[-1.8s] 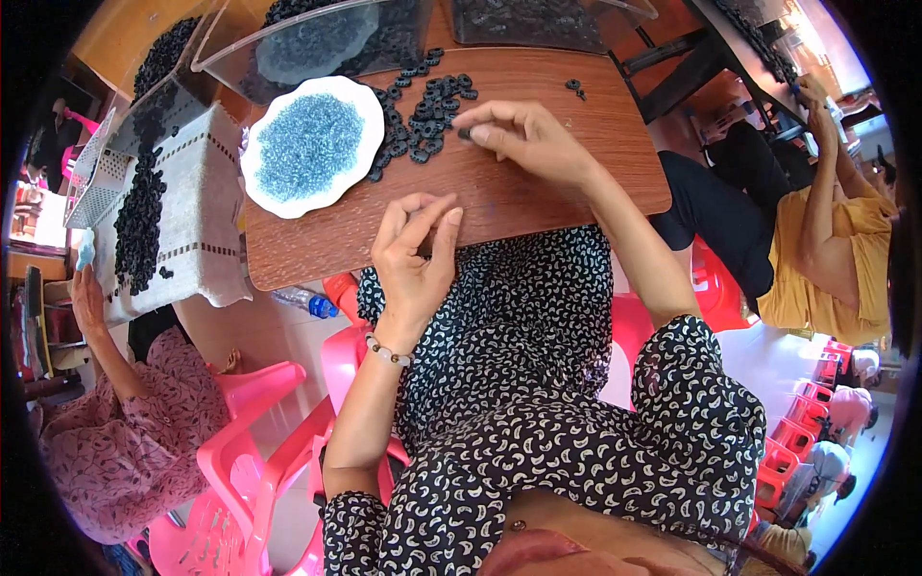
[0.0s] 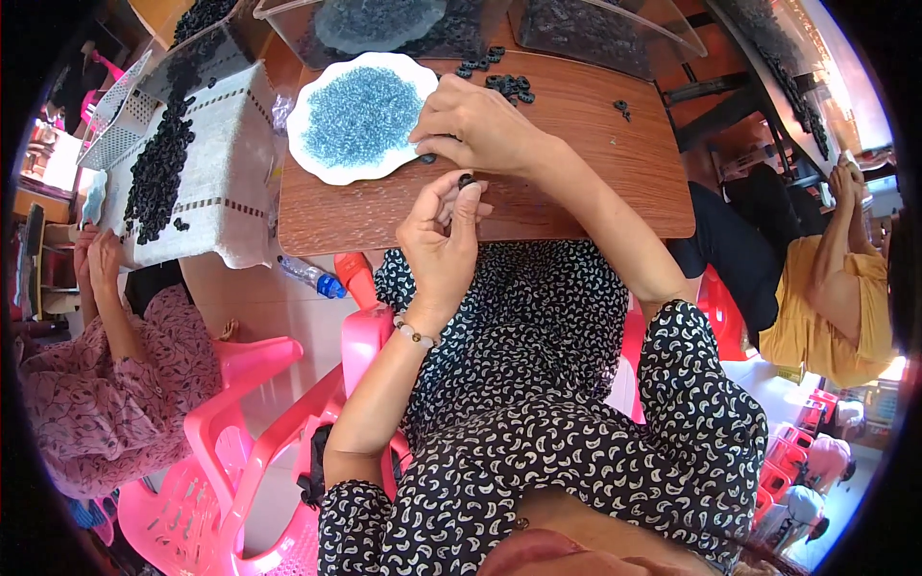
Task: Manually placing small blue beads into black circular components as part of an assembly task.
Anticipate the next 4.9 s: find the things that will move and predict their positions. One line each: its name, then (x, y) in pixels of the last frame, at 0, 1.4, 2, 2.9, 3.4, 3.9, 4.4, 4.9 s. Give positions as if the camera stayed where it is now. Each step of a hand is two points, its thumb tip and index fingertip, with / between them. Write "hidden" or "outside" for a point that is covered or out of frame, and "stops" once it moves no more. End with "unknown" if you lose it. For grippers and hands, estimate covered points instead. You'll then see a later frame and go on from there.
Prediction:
black oval ring component: (467, 181) (479, 191) (486, 203) (486, 202) (490, 202) (497, 207) (503, 214) (506, 216)
small black insert piece: hidden hidden hidden (505, 119) (523, 129) (523, 196) (518, 210) (516, 213)
left hand: (475, 188)/(469, 172) (497, 202)/(482, 169) (498, 213)/(486, 181) (498, 214)/(490, 182) (504, 216)/(494, 186) (501, 219)/(500, 187) (505, 222)/(512, 195) (500, 223)/(511, 201)
right hand: (428, 150)/(419, 138) (481, 143)/(471, 141) (502, 197)/(496, 186) (514, 126)/(511, 111) (535, 124)/(521, 119) (537, 193)/(523, 187) (529, 208)/(520, 206) (524, 213)/(521, 211)

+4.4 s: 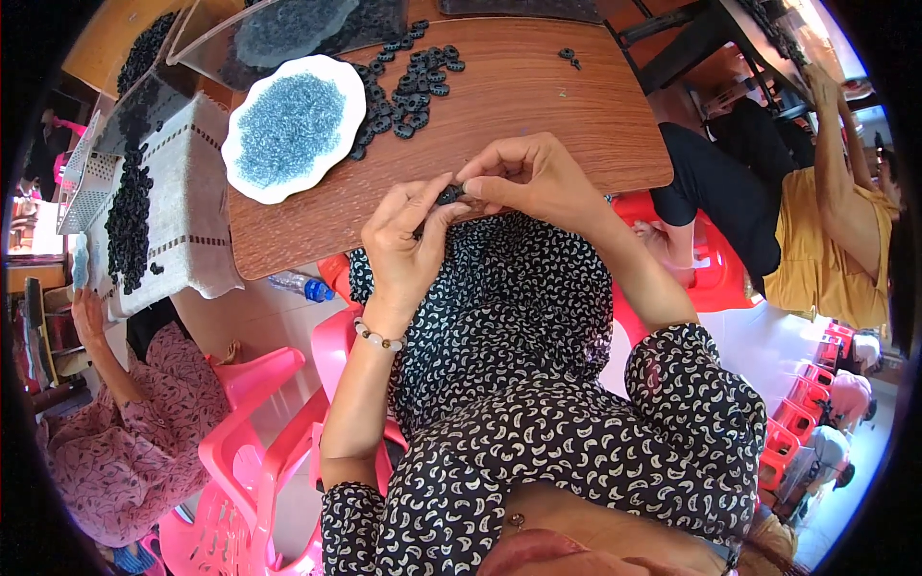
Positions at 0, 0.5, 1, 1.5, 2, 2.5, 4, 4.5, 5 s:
small black insert piece: (460, 189) (460, 192) (461, 188) (461, 185) (473, 192) (468, 198) (454, 180) (444, 178) hidden
left hand: (452, 204)/(452, 174) (447, 206)/(452, 180) (445, 210)/(451, 187) (455, 204)/(451, 179) (466, 213)/(461, 182) (464, 211)/(464, 182) (453, 209)/(439, 180) (450, 199)/(431, 178) (451, 202)/(441, 179)
right hand: (470, 185)/(463, 184) (468, 190)/(467, 189) (466, 194)/(472, 195) (472, 172)/(452, 166) (484, 166)/(442, 204) (482, 176)/(439, 204) (482, 152)/(453, 205) (467, 165)/(452, 201) (464, 172)/(460, 194)

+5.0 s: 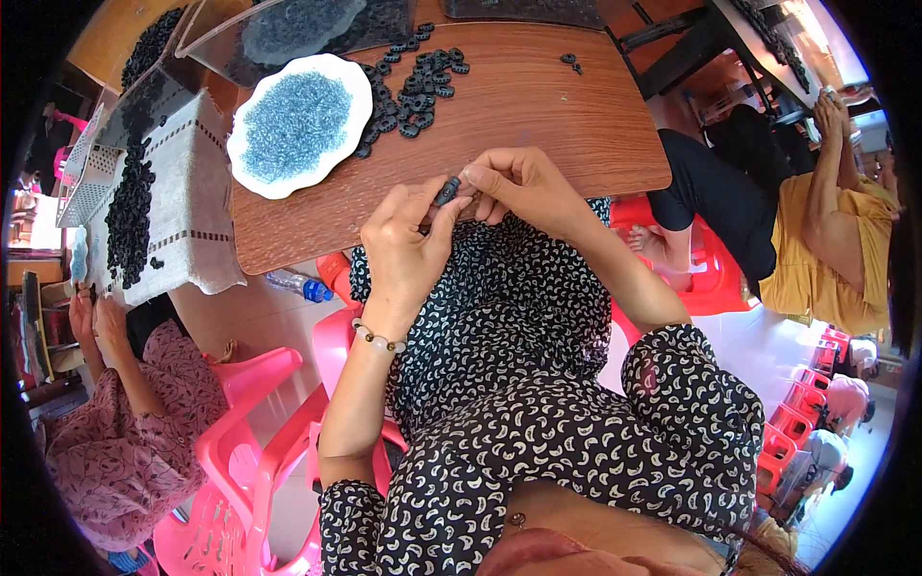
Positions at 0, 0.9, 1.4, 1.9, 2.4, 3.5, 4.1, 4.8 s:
black oval ring component: (448, 190) (457, 180) outside hidden hidden hidden hidden hidden
black oval ring component: hidden hidden hidden hidden hidden (423, 164) (412, 168) (396, 169)
left hand: (456, 201)/(446, 178) (458, 198)/(448, 170) (444, 191)/(448, 178) (445, 191)/(450, 177) (448, 195)/(451, 182) (430, 180)/(417, 150) (417, 177)/(411, 149) (375, 170)/(382, 151)
right hand: (469, 172)/(464, 193) (473, 162)/(469, 178) outside (425, 90)/(413, 62) (433, 114)/(426, 98) (438, 174)/(431, 156) (425, 176)/(418, 157) (358, 138)/(356, 130)

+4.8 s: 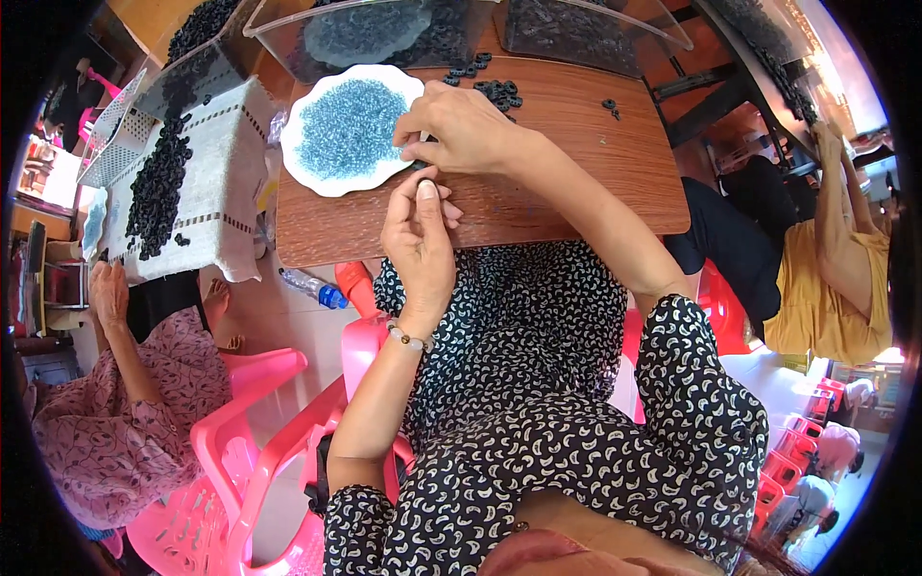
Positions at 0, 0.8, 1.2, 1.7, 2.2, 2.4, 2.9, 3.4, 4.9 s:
black oval ring component: (447, 187) (430, 186) (428, 180) (431, 180) (436, 180) (439, 179) (457, 188) (469, 202) (471, 198)
left hand: (429, 184)/(434, 168) (446, 187)/(433, 166) (434, 182)/(430, 162) (433, 183)/(434, 168) (443, 184)/(436, 169) (440, 184)/(440, 168) (458, 196)/(453, 165) (474, 214)/(465, 186) (480, 208)/(474, 184)
right hand: (411, 152)/(409, 144) (392, 126)/(392, 118) (407, 113)/(411, 105) (401, 119)/(401, 112) (382, 138)/(379, 127) (380, 113)/(381, 112) (461, 147)/(450, 150) (484, 193)/(482, 185) (505, 134)/(501, 124)

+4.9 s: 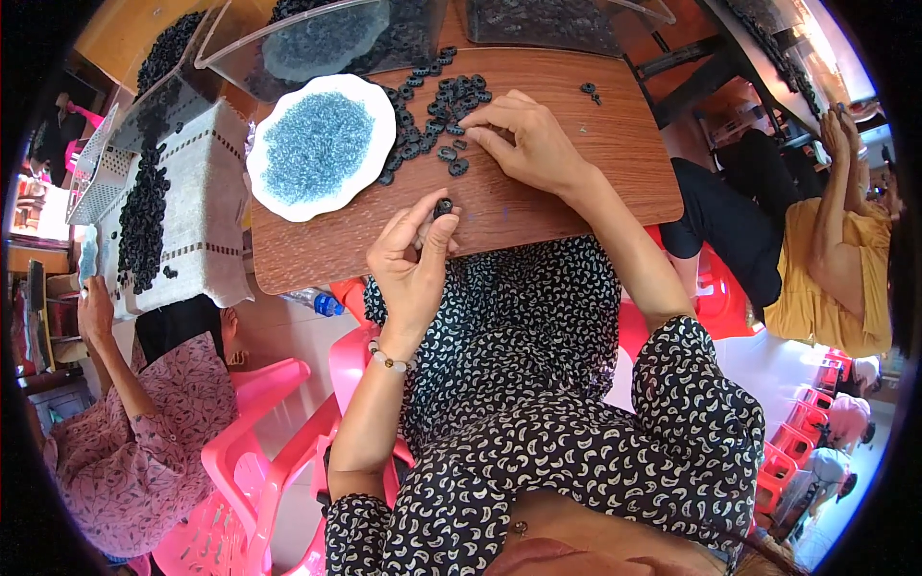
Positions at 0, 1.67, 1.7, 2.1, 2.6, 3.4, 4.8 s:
black oval ring component: (442, 207) (467, 223) (467, 223) (462, 220) (461, 220) (449, 215) (465, 224)
left hand: (452, 217)/(445, 192) (469, 231)/(470, 206) (469, 231)/(468, 206) (464, 228)/(465, 204) (460, 226)/(463, 204) (453, 220)/(454, 199) (465, 230)/(468, 207)
right hand: (475, 133)/(470, 122) (490, 218)/(489, 220) (490, 216)/(488, 219) (479, 215)/(480, 215) (482, 216)/(481, 220) (471, 210)/(470, 204) (491, 223)/(490, 224)

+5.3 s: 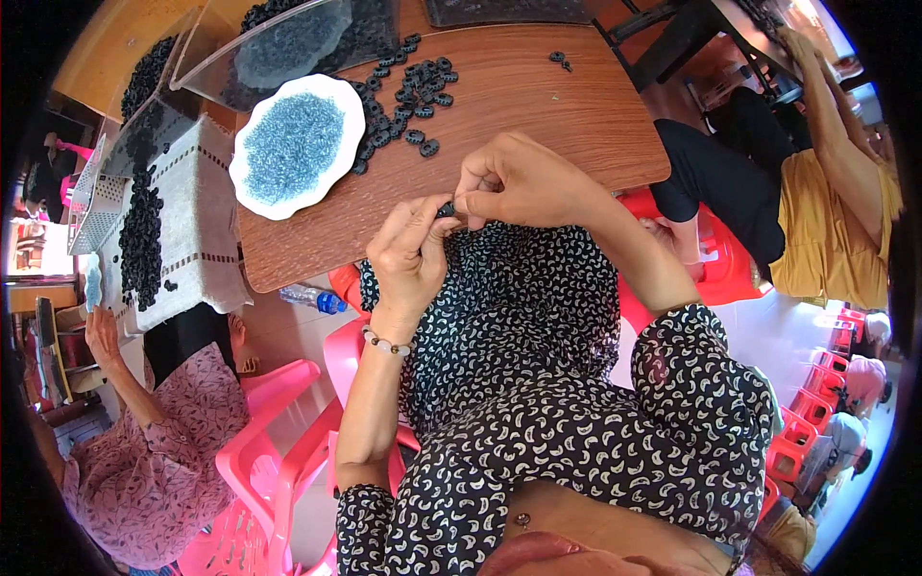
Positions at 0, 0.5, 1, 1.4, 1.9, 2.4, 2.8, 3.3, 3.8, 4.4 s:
black oval ring component: (445, 210) (440, 207) (422, 195) (424, 197) (427, 196) (432, 206) (432, 200) (421, 194) stops
left hand: (447, 213)/(446, 194) (441, 210)/(442, 190) (428, 202)/(423, 181) (430, 204)/(423, 182) (432, 204)/(428, 175) (430, 210)/(434, 187) (433, 205)/(430, 182) (434, 202)/(419, 180) (429, 200)/(414, 178) (425, 200)/(411, 178)
right hand: (465, 205)/(471, 208) (456, 203)/(464, 202) (437, 185)/(435, 189) (440, 187)/(438, 184) (445, 190)/(446, 183) (444, 199)/(459, 194) (443, 193)/(441, 189) (441, 157)/(430, 168) (441, 161)/(430, 157) (439, 167)/(426, 158)

